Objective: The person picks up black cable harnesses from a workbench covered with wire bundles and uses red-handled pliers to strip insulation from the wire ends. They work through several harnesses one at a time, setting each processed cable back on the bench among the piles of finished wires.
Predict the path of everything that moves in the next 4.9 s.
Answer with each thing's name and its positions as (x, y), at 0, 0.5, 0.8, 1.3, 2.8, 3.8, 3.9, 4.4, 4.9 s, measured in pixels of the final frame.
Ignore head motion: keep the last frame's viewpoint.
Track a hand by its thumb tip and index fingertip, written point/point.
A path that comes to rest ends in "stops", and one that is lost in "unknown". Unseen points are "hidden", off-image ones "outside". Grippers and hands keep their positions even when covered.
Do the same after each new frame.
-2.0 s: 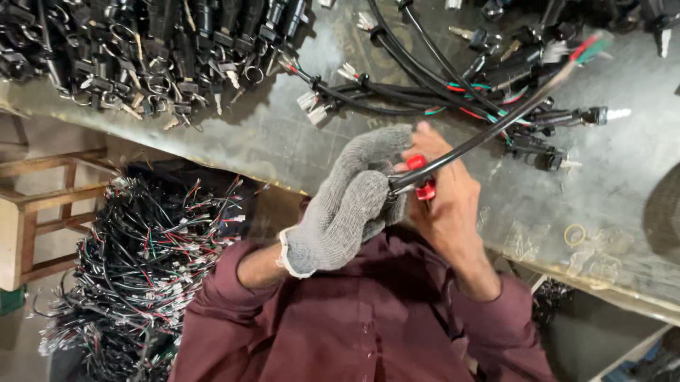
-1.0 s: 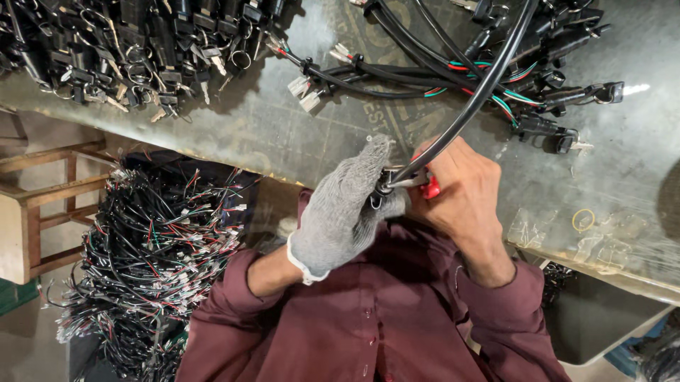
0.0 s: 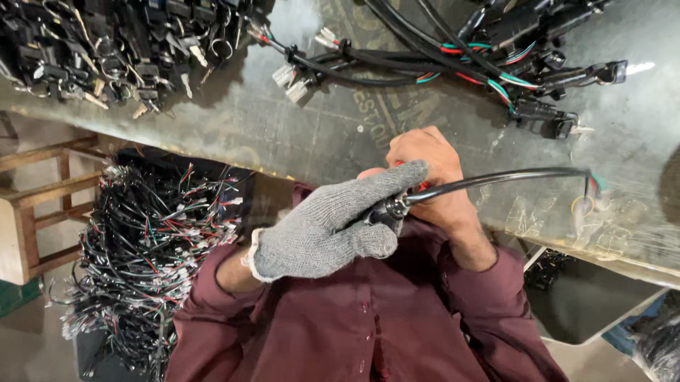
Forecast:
red-handled pliers: (412, 178) (413, 140) (431, 125) stops
black cable harness with key switch: (462, 64) (462, 64) (481, 53) (657, 182) (488, 305) (297, 160) (308, 146) (317, 131) (367, 96)
left hand: (390, 237)/(419, 170) (236, 109)/(209, 54) (319, 116)/(278, 53) (453, 202)/(455, 149) (467, 297)/(461, 269) (394, 185)/(369, 97) (396, 187)/(377, 103) (391, 174)/(378, 107) (393, 169)/(385, 140)
right hand: (375, 181)/(398, 168) (392, 151)/(430, 110) (485, 63)/(508, 58) (586, 191)/(550, 173) (657, 278)/outside (401, 173)/(397, 142) (402, 173)/(402, 143) (401, 180)/(395, 141) (401, 158)/(392, 134)

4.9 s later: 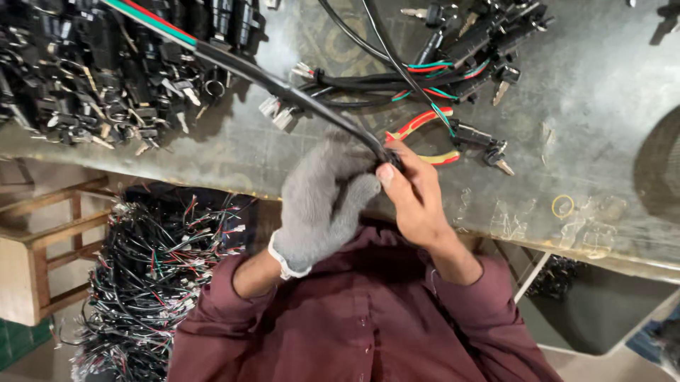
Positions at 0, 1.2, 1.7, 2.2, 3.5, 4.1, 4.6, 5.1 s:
red-handled pliers: (414, 136) (414, 136) (463, 164) (393, 179) (389, 191) (385, 192) (386, 175) (386, 151)
black cable harness with key switch: (335, 117) (332, 101) (408, 123) (414, 141) (401, 134) (408, 137) (443, 186) hidden
black cable harness with key switch: (412, 83) (412, 83) (412, 83) (412, 83) (412, 83) (412, 83) (412, 83) (423, 69)
left hand: (372, 182)/(362, 156) (336, 157)/(340, 123) (352, 197)/(369, 163) (351, 210)/(344, 156) (373, 215)/(366, 150) (370, 223)/(364, 159) (373, 240)/(395, 182) unknown
right hand: (384, 172)/(375, 151) (355, 206)/(379, 140) (398, 176)/(398, 155) (365, 167)/(396, 166) (381, 194)/(397, 179) (383, 196)/(395, 183) (362, 198)/(394, 189) (459, 92)/(486, 81)

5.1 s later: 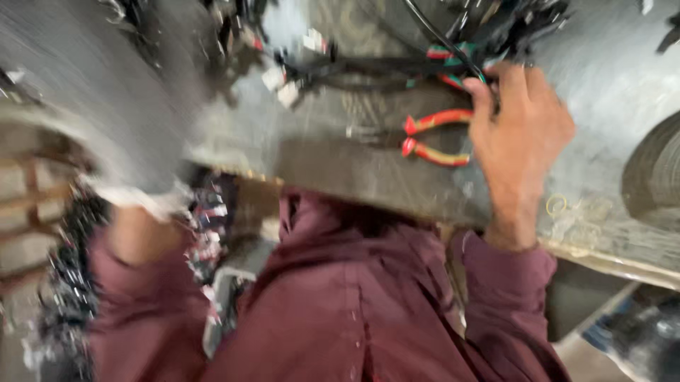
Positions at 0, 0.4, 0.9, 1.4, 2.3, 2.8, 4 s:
black cable harness with key switch: (457, 53) (411, 89) (384, 240) (330, 172) (393, 98) (285, 170) (313, 134)
right hand: (474, 84)/(501, 75) (458, 137)/(431, 134) (372, 259)/(363, 255) (387, 229)/(405, 182) (450, 148)/(436, 140) (386, 174)/(388, 136) (390, 181)/(381, 175)

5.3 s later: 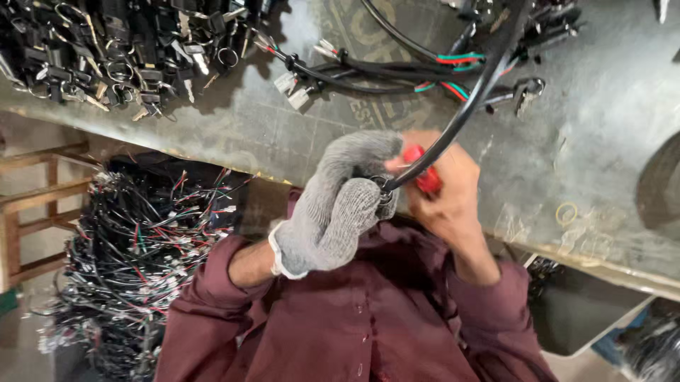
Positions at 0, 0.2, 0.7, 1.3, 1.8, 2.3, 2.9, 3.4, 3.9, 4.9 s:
red-handled pliers: (421, 170) (415, 181) (403, 178) (406, 186) (419, 197) (421, 133) stops
black cable harness with key switch: (452, 129) (452, 141) (422, 120) (442, 132) (455, 160) hidden hidden hidden hidden hidden
black cable harness with key switch: (410, 45) (410, 45) (410, 45) (410, 45) (410, 45) (410, 45) (487, 37) (405, 114) (347, 200) (376, 120)
left hand: (368, 191)/(380, 154) (372, 206)/(379, 166) (386, 205)/(367, 140) (366, 189)/(371, 148) (376, 235)/(392, 172) unknown
right hand: (406, 174)/(409, 159) (384, 164)/(407, 159) (389, 179)/(406, 159) (385, 192)/(407, 177) (386, 197)/(398, 175) (441, 86)/(460, 51) (494, 42)/(501, 42) (436, 143)/(412, 135) (373, 231)/(382, 222) (481, 156)/(493, 137)

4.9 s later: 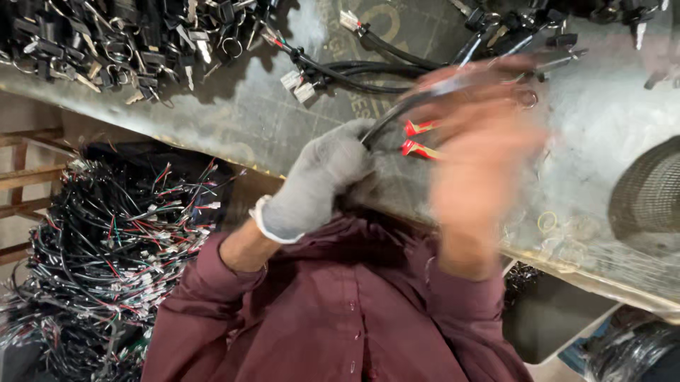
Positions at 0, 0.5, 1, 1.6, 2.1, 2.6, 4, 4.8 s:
red-handled pliers: (414, 139) (414, 139) (414, 139) (414, 139) (414, 139) (409, 135) (410, 191) (401, 192)
black cable harness with key switch: (395, 112) (287, 153) (366, 108) (410, 123) (312, 199) (337, 86) (441, 141) (434, 202)
left hand: (376, 185)/(392, 169) (376, 191)/(366, 166) (386, 183)/(366, 108) (394, 201)/(393, 147) (368, 252)/(380, 228) (356, 146)/(359, 115) (377, 201)/(369, 148) (373, 243)/(402, 180)
right hand: (472, 163)/(485, 145) (374, 188)/(392, 154) (405, 193)/(398, 158) (398, 189)/(384, 188) (383, 250)/(353, 208) (376, 183)/(416, 131) (386, 182)/(416, 182) (372, 198)/(389, 183)

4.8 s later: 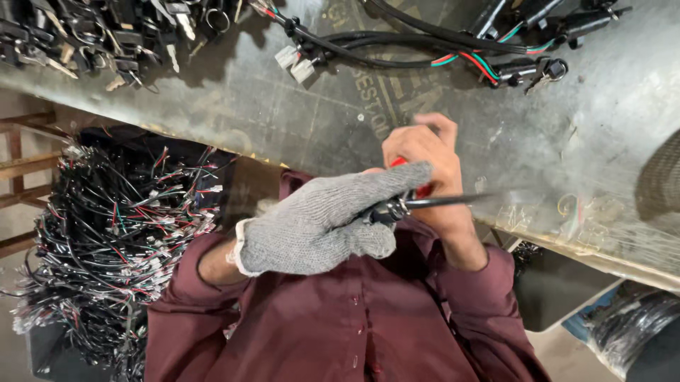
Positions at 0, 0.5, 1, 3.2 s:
red-handled pliers: (412, 178) (406, 141) (421, 106) (421, 106)
black cable harness with key switch: (457, 199) (368, 113) hidden hidden
left hand: (384, 238)/(416, 170) (339, 156)/(325, 103) (336, 91)/(338, 4) outside
right hand: (381, 183)/(398, 169) (378, 152)/(417, 125) (456, 46)/(466, 30) outside

